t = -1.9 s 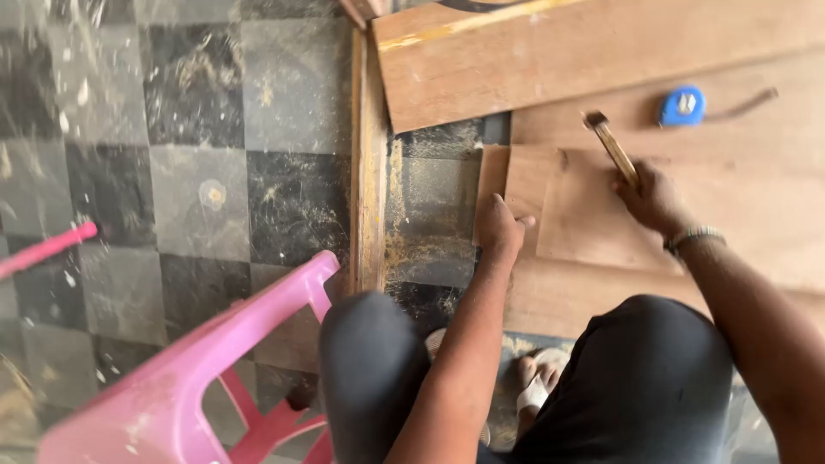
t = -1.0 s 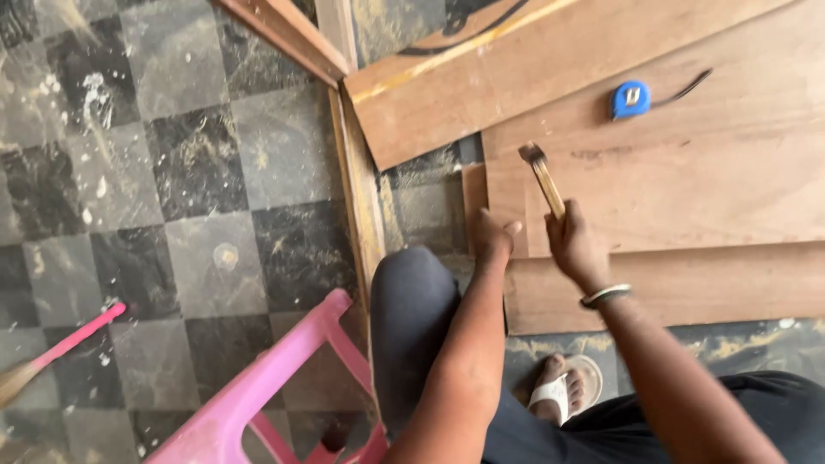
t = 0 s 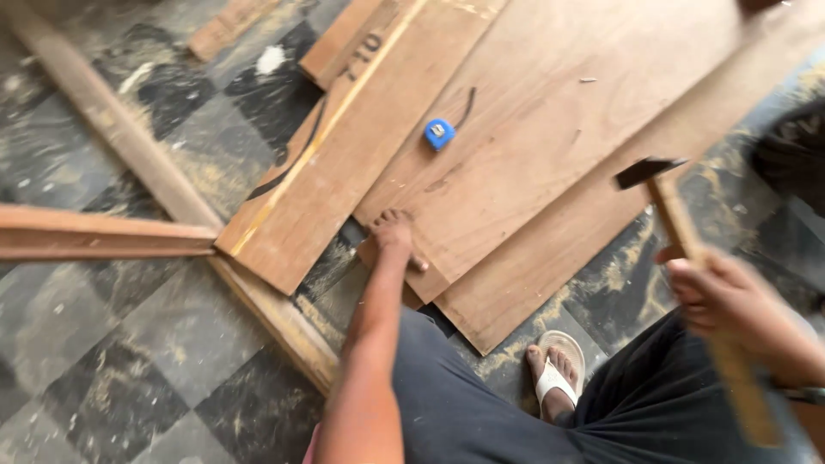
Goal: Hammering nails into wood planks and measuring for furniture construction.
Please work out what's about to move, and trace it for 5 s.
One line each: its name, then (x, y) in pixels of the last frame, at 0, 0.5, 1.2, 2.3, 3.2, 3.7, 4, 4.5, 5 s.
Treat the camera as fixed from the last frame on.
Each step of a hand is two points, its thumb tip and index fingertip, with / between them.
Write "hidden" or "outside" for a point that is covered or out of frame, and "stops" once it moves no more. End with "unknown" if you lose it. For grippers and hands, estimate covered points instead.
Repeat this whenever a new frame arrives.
wooden-handled hammer: (690, 258) (645, 236) (601, 242) (569, 239) (539, 248) (423, 221) (402, 229) (395, 239) (394, 241)
small metal nail: (576, 135) (576, 135) (586, 146) hidden (355, 243) (348, 247) (337, 249) stops
left hand: (420, 259)/(390, 200) (419, 263)/(379, 207) (441, 279)/(390, 227) (407, 246)/(409, 243) (358, 241)/(356, 240) (349, 246)/(346, 244) (340, 249)/(337, 247) (343, 249)/(336, 252) (338, 251)/(331, 252)
right hand: (674, 266)/(655, 266) (665, 238)/(654, 236) (595, 149)/(594, 147) (590, 263)/(582, 232) (581, 254)/(573, 251) (449, 232)/(434, 228) (432, 243)/(411, 226) (418, 252)/(409, 232) (421, 250)/(415, 236)

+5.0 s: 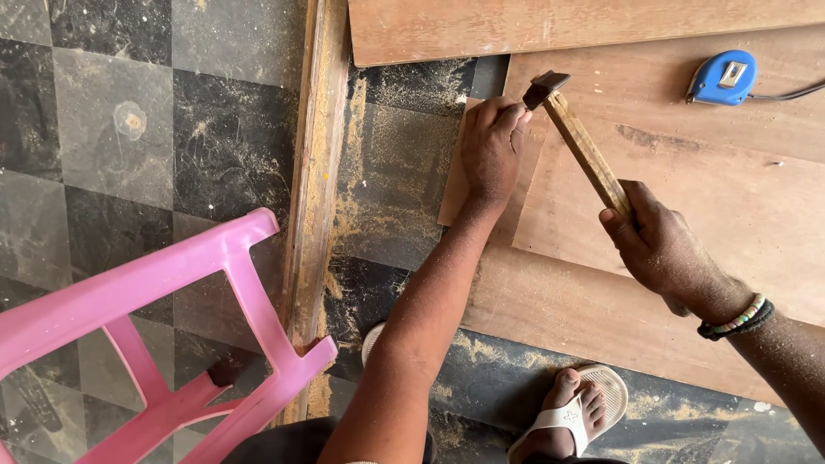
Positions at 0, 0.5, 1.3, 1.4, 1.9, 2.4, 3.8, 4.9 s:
wooden-handled hammer: (598, 174) (595, 161) (673, 204) (674, 201) (661, 177) (543, 102) (524, 99) (615, 186)
small metal nail: (531, 108) (527, 107) (547, 130) stops
left hand: (529, 113)/(522, 105) (527, 112)/(521, 107) (555, 178)/(505, 145) (559, 179)/(505, 143) (554, 173)/(499, 146) (559, 188)/(500, 166) (515, 169)/(491, 178) (510, 168)/(498, 169)
right hand: (604, 214)/(612, 193) (604, 210)/(607, 198) (661, 255)/(653, 244) (660, 255)/(653, 246) (668, 217)/(652, 209) (552, 146)/(568, 126) (534, 146)/(556, 125) (623, 235)/(626, 229)

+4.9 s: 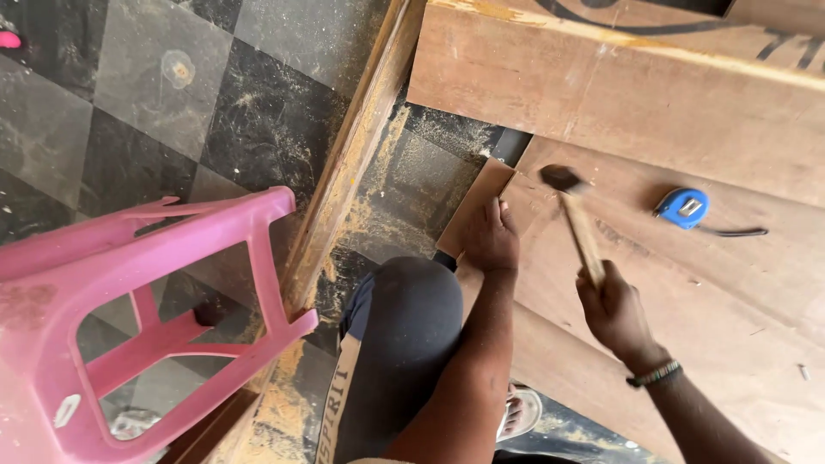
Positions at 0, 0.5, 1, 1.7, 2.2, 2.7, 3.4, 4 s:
wooden-handled hammer: (583, 238) (660, 274) (590, 277) (714, 314) (564, 247) (631, 242) (660, 320) (648, 318)
left hand: (503, 200)/(493, 197) (502, 202)/(493, 200) (503, 201)/(495, 202) (502, 203)/(495, 198) (504, 208)/(497, 204) (502, 211)/(497, 204) (510, 212)/(504, 207) (500, 221)/(495, 219)
right hand: (582, 279)/(586, 275) (593, 309)/(593, 298) (546, 300)/(548, 312) (572, 298)/(560, 302) (557, 286)/(550, 297) (575, 287)/(569, 293) (578, 297)/(578, 293) (674, 335)/(678, 329)

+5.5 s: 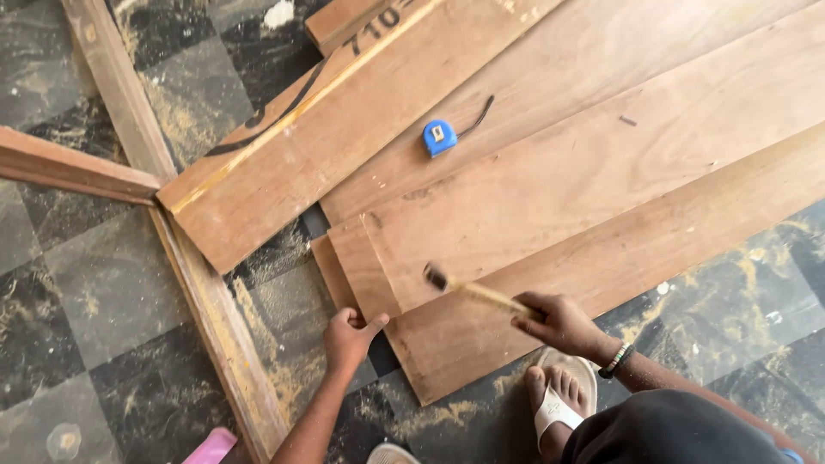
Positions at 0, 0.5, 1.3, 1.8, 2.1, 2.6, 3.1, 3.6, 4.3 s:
wooden-handled hammer: (496, 298) (578, 184) (588, 187) (588, 187) (588, 187) (588, 187) (539, 207) (435, 277) (389, 317)
small metal nail: (628, 121) (628, 121) (526, 234) (455, 312) (427, 310) hidden hidden hidden (329, 305)
left hand: (385, 318)/(366, 327) (389, 292)/(373, 313) (384, 296)/(364, 316) (405, 317)/(376, 295) (426, 309)/(424, 305) (383, 266)/(380, 274) (359, 291)/(358, 291) (356, 285)/(355, 285) (354, 287)/(353, 288)
right hand: (516, 323)/(516, 301) (592, 194)/(603, 178) (633, 126)/(639, 127) (454, 303)/(459, 297) (430, 311)/(428, 300) (488, 291)/(491, 274) (582, 228)/(594, 218) (493, 293)/(488, 296) (459, 329)/(458, 319)

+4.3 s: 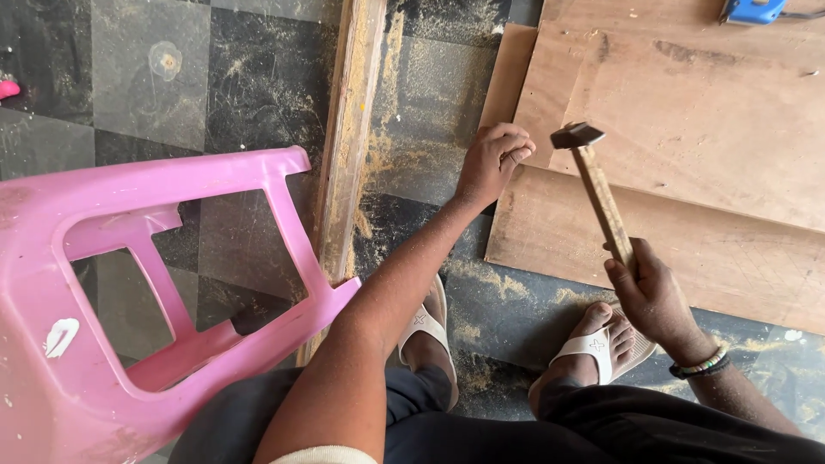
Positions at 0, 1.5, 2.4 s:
wooden-handled hammer: (606, 213) (579, 208) (695, 223)
left hand: (530, 147)/(526, 147) (526, 151)/(525, 144) (528, 165)/(530, 157)
right hand: (610, 262)/(611, 252) (593, 261)/(602, 251) (651, 279)/(658, 270)

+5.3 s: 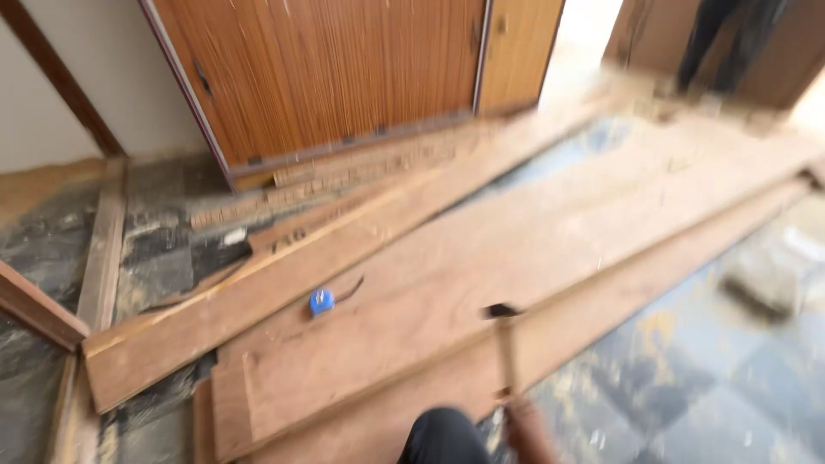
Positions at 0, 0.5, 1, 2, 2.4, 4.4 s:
wooden-handled hammer: (508, 361) (390, 399) (414, 406) (399, 434) (401, 436) (396, 452)
right hand: (504, 391)/(499, 388) (400, 443)/(396, 436) (424, 456)/(421, 447) outside/(417, 458) outside outside

